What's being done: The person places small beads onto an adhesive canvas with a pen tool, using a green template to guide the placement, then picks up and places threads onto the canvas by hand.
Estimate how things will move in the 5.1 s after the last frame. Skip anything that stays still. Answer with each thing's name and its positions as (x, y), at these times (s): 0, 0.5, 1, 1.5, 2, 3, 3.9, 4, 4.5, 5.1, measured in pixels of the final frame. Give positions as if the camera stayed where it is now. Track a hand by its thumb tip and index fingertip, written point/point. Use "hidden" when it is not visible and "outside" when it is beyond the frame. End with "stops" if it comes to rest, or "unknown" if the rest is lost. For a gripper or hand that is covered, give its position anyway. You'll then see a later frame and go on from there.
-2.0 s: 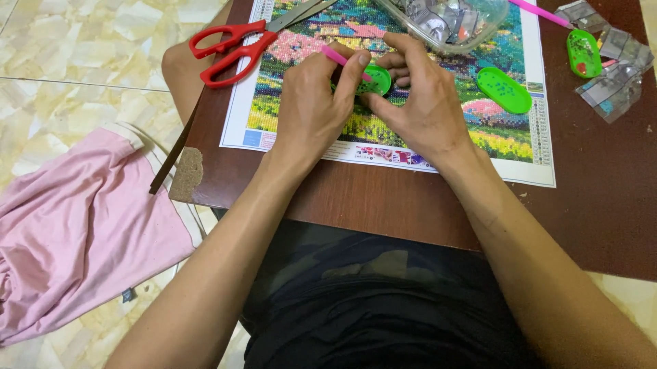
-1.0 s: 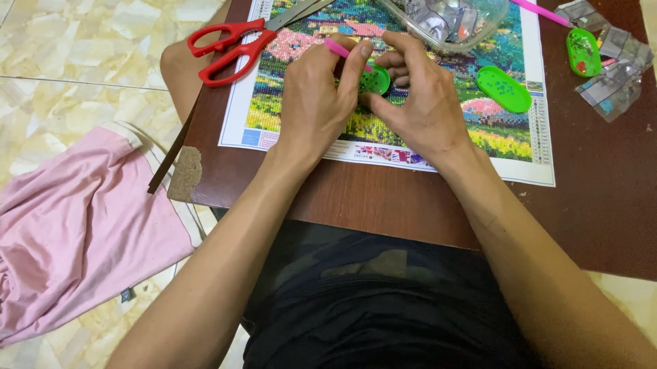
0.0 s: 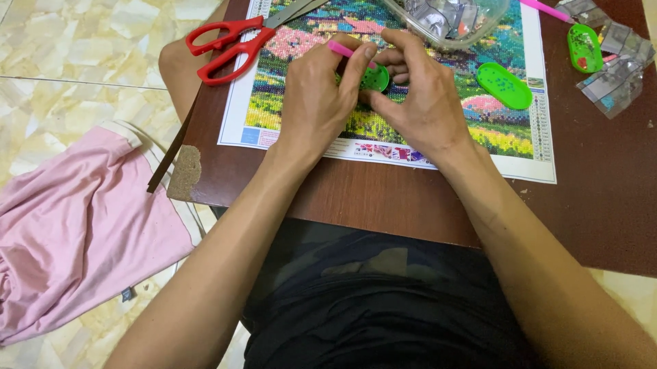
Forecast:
pink applicator pen: (352, 55) (351, 56) (350, 55) (352, 55) (348, 54) (351, 57) (327, 29) (324, 30) (478, 75) (496, 80)
green tray with dark beads: (372, 77) (373, 76) (373, 75) (372, 76) (371, 77) (372, 77) (404, 78) (414, 85) (482, 107) (491, 104)
left hand: (370, 50)/(366, 52) (369, 51)/(365, 53) (368, 48)/(366, 50) (371, 51)/(369, 51) (364, 49)/(365, 51) (370, 53)/(368, 54) (343, 14)/(350, 31) (341, 16)/(345, 31) (505, 68)/(494, 73) (517, 77)/(500, 83)
right hand: (368, 96)/(384, 33) (368, 94)/(385, 33) (370, 93)/(388, 30) (369, 95)/(387, 31) (369, 95)/(389, 30) (369, 96)/(387, 31) (404, 100)/(441, 30) (414, 108)/(451, 40) (478, 128)/(528, 69) (486, 123)/(526, 66)

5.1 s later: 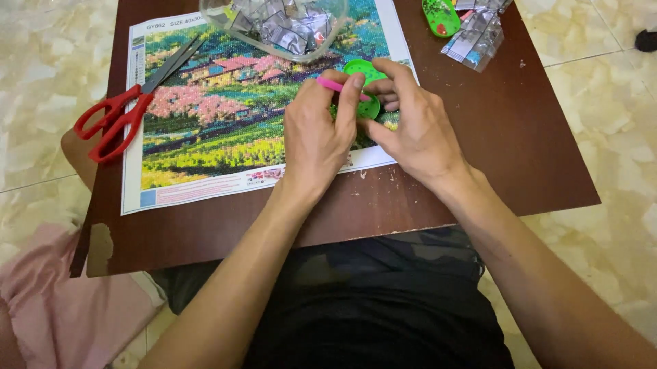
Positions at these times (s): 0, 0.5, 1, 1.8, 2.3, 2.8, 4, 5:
pink applicator pen: (344, 89) (336, 92) (329, 90) (330, 91) (333, 91) (335, 91) (332, 91) (151, 106)
green tray with dark beads: (362, 107) (356, 109) (356, 109) (356, 109) (356, 108) (359, 109) (358, 108) (315, 107)
left hand: (358, 81)/(353, 88) (352, 85)/(346, 91) (342, 82)/(341, 87) (345, 83)/(344, 90) (348, 84)/(346, 90) (351, 84)/(349, 90) (347, 84)/(347, 86) (148, 91)/(177, 94)
right hand: (368, 125)/(376, 63) (362, 126)/(367, 64) (360, 127)/(374, 63) (362, 126)/(373, 63) (362, 127)/(373, 65) (363, 126)/(375, 64) (362, 127)/(378, 61) (328, 127)/(341, 62)

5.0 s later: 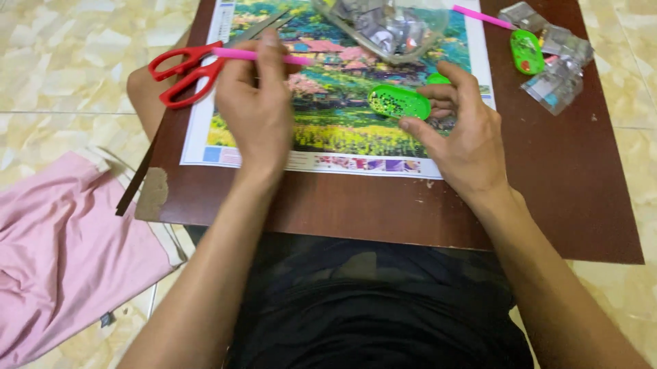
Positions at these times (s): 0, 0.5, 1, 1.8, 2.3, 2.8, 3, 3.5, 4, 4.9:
pink applicator pen: (263, 56) (234, 33) (249, 38) (252, 39) (255, 40) (236, 24) (271, 58) (281, 76) (287, 63) (289, 72)
green tray with dark beads: (399, 103) (355, 92) (355, 92) (355, 92) (357, 93) (357, 93) (356, 94) (357, 93) (358, 94) (351, 102)
left hand: (271, 40)/(285, 52) (244, 18)/(255, 38) (262, 25)/(266, 44) (264, 26)/(267, 46) (267, 30)/(269, 42) (243, 23)/(257, 44) (268, 61)/(273, 63) (278, 72)/(286, 71) (285, 61)/(284, 57) (287, 67)/(285, 62)
right hand: (404, 124)/(442, 65) (362, 113)/(392, 54) (361, 114)/(390, 55) (362, 114)/(391, 57) (363, 111)/(393, 54) (363, 113)/(390, 55) (364, 113)/(390, 57) (364, 113)/(392, 55) (363, 113)/(393, 55) (358, 121)/(380, 61)

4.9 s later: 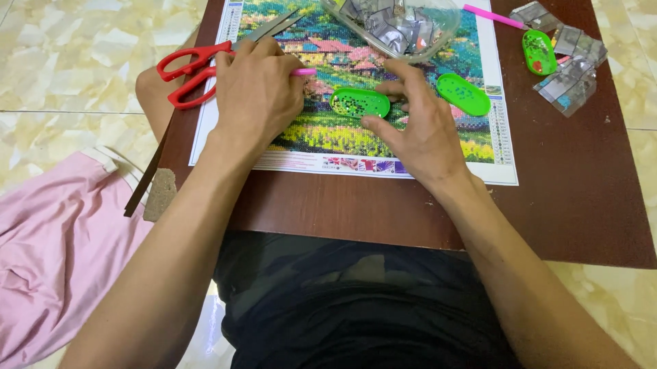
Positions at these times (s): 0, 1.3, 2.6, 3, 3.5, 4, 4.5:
pink applicator pen: (296, 73) (344, 88) (335, 84) (270, 67) stops
left hand: (294, 68)/(292, 63) (360, 81)/(359, 86) (349, 75)/(354, 83) (270, 54)/(292, 65) (275, 55)/(298, 64) (275, 56)/(298, 68) (271, 55)/(296, 69)
right hand: (365, 122)/(388, 63) (370, 125)/(390, 61) (367, 124)/(390, 62) (360, 128)/(379, 70) (353, 126)/(370, 113) (380, 110)/(375, 108) (395, 111)/(382, 96)

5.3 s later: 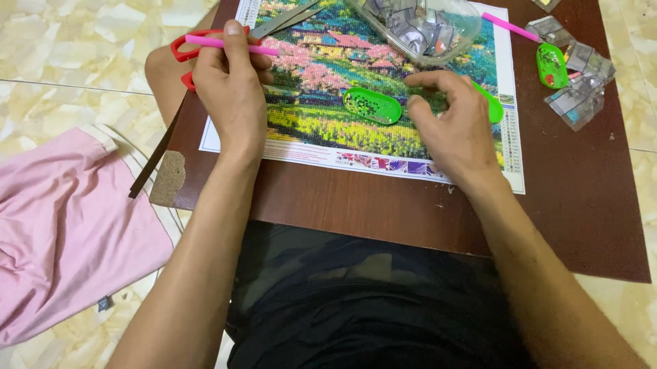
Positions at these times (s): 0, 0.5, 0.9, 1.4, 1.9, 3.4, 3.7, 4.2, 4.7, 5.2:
pink applicator pen: (232, 45) (234, 46) (232, 47) (233, 47) (238, 47) (285, 41) (275, 40) (265, 38) stops
clear plastic container of bead packets: (416, 25) (416, 25) (416, 25) (416, 25) (416, 25) (416, 25) (416, 25) (404, 23) (401, 26) (399, 27)
left hand: (228, 28)/(254, 40) (233, 29)/(258, 47) (231, 30)/(257, 47) (230, 27)/(258, 46) (238, 30)/(263, 48) (299, 32)/(305, 43) (280, 29)/(294, 46) (271, 23)/(288, 43) stops
right hand: (417, 105)/(411, 82) (379, 60)/(358, 42) (358, 59)/(339, 59) (358, 61)/(338, 62) (364, 61)/(338, 58) (371, 66)/(349, 58) (421, 41)/(416, 30) (444, 65)/(447, 62) (443, 51)/(442, 52) (439, 69)/(433, 60)

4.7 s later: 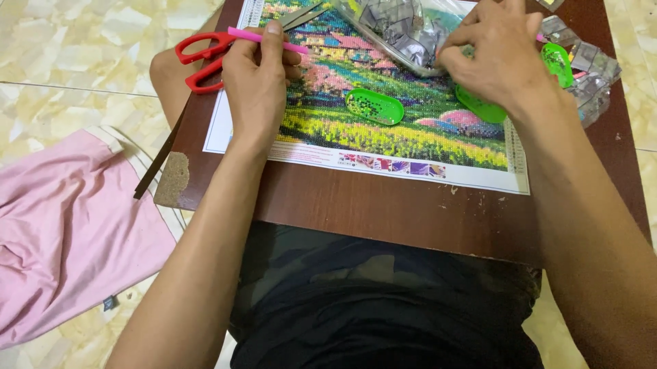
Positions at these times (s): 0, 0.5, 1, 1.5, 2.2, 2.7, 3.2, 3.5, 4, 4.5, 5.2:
clear plastic container of bead packets: (402, 29) (400, 30) (403, 29) (397, 37) (414, 34) (416, 33) (427, 29) stops
right hand: (444, 54)/(443, 55) (440, 71)/(435, 62) (441, 71)/(433, 64) (436, 94)/(438, 78) (451, 82)/(456, 72) (470, 86)/(466, 74) (464, 69)/(464, 62) (487, 12)/(479, 14) (491, 20)/(483, 13) (485, 26)/(481, 17) (458, 30)/(459, 28)

